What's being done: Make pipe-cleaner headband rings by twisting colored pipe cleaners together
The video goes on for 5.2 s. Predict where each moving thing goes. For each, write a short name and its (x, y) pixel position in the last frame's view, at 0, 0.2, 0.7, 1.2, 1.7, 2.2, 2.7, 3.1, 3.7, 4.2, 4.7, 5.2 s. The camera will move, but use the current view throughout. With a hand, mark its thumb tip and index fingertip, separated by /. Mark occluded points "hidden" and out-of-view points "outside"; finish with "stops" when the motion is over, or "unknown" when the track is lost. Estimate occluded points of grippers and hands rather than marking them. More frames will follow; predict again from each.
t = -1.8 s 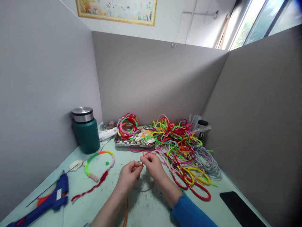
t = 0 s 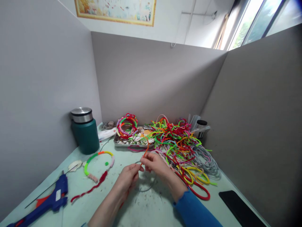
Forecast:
orange pipe cleaner: (145, 154) (145, 152) (150, 158) (152, 156) (156, 157) (143, 163) (140, 163) (140, 166) (140, 165) (150, 165) (145, 161) (143, 155)
thin gray headband: (147, 189) (147, 189) (150, 188) (147, 190) (147, 190) (147, 190) (147, 190) (147, 190) (147, 190) (143, 162) (128, 158) (126, 156)
left hand: (142, 163)/(143, 171) (144, 163)/(144, 172) (147, 166)/(148, 173) (141, 167)/(143, 174) (145, 171)/(146, 178) (140, 166)/(142, 173) (138, 165)/(136, 168) (138, 165)/(138, 171) (139, 163)/(136, 170) (145, 174)/(145, 179) (147, 179)/(147, 178) (140, 161)/(143, 164)
right hand: (141, 158)/(143, 162) (141, 158)/(145, 164) (154, 147)/(157, 154) unknown

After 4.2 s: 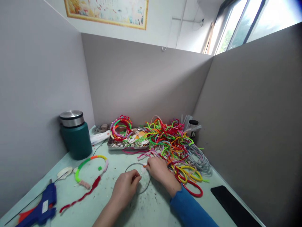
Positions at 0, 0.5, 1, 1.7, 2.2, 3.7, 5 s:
orange pipe cleaner: (145, 166) (140, 163) (137, 157) (134, 161) (134, 161) (132, 161) (131, 163)
thin gray headband: (136, 164) (121, 161) (118, 159) (118, 156) (119, 156) (122, 154) (118, 154)
left hand: (140, 176)/(140, 182) (142, 181)/(142, 180) (134, 164)/(137, 166) (132, 161)/(133, 159) (132, 161)/(132, 159) (132, 162)/(131, 161) (130, 160)/(131, 164)
right hand: (147, 164)/(149, 165) (144, 163)/(144, 164) (141, 156)/(141, 161) (136, 162)/(137, 168) (136, 162)/(136, 167) (135, 163)/(132, 164) (132, 164)/(131, 168)

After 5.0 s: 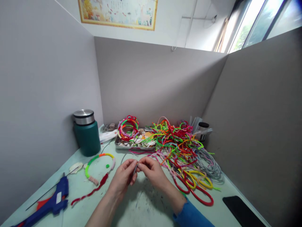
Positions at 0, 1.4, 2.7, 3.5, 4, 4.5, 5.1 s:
orange pipe cleaner: (138, 163) (140, 163) (140, 166) (141, 160) (156, 154) (166, 137) (147, 134)
thin gray headband: (127, 154) (129, 155) (132, 156) (133, 155) (134, 156) (133, 160) (130, 162)
left hand: (137, 160)/(138, 164) (140, 162)/(139, 164) (141, 163)/(138, 171) (138, 161)/(137, 166) (140, 163)/(139, 168) (142, 168)/(142, 174) (142, 169)/(142, 176)
right hand: (139, 165)/(138, 168) (141, 163)/(142, 166) (142, 167)/(141, 169) (141, 159)/(139, 166) (144, 159)/(145, 162) (145, 161)/(144, 165) (142, 164)/(141, 165)

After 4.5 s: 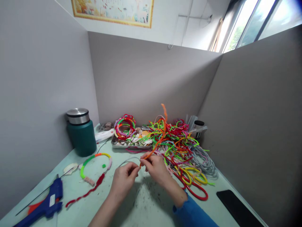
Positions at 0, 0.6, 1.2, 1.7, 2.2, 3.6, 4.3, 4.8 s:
orange pipe cleaner: (163, 136) (144, 133) (135, 160) (118, 165) (120, 180) (130, 166) (121, 160) (120, 173)
left hand: (139, 167)/(139, 173) (139, 168)/(139, 175) (135, 165)/(139, 165) (135, 165)/(138, 170) (135, 165)/(136, 170) (138, 165)/(137, 171) (138, 165)/(138, 167) (137, 165)/(137, 168)
right hand: (142, 159)/(141, 163) (140, 163)/(138, 164) (136, 163)/(134, 164) (136, 164)/(134, 166) (136, 164)/(134, 166) (139, 161)/(137, 164) (139, 161)/(138, 164) (138, 163)/(137, 165)

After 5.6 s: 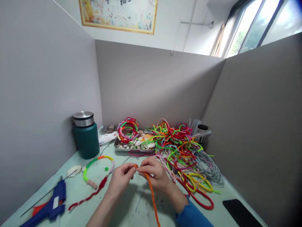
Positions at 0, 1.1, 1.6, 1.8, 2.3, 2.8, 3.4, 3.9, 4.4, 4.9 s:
orange pipe cleaner: (152, 192) (148, 198) (149, 199) (148, 201) (147, 200) (145, 199) (143, 199) (149, 200) (151, 202) (155, 201)
right hand: (141, 174)/(136, 171) (142, 168)/(139, 169) (142, 167)/(140, 171) (140, 168)/(142, 173) (141, 168)/(141, 171) (141, 169)/(141, 172) (143, 170)/(142, 173) (140, 165)/(140, 173) (139, 172)/(141, 178) (140, 168)/(141, 168)

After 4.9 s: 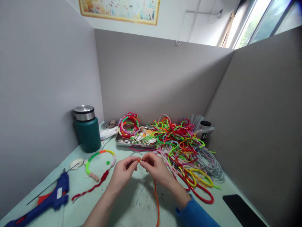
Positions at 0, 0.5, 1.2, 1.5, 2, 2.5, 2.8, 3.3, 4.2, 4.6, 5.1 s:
left hand: (139, 161)/(141, 160) (140, 161)/(140, 163) (139, 160)/(140, 160) (139, 161)/(140, 164) (139, 160)/(139, 161) (140, 162)/(138, 163) (140, 163)/(138, 165) (141, 164)/(139, 166) (142, 161)/(141, 163) (142, 164)/(142, 166) (141, 164)/(141, 165)
right hand: (142, 163)/(142, 163) (143, 162)/(141, 163) (140, 164)/(140, 165) (141, 163)/(143, 167) (140, 166)/(141, 170) (141, 161)/(141, 166) (141, 163)/(141, 166) (143, 165)/(141, 165) stops

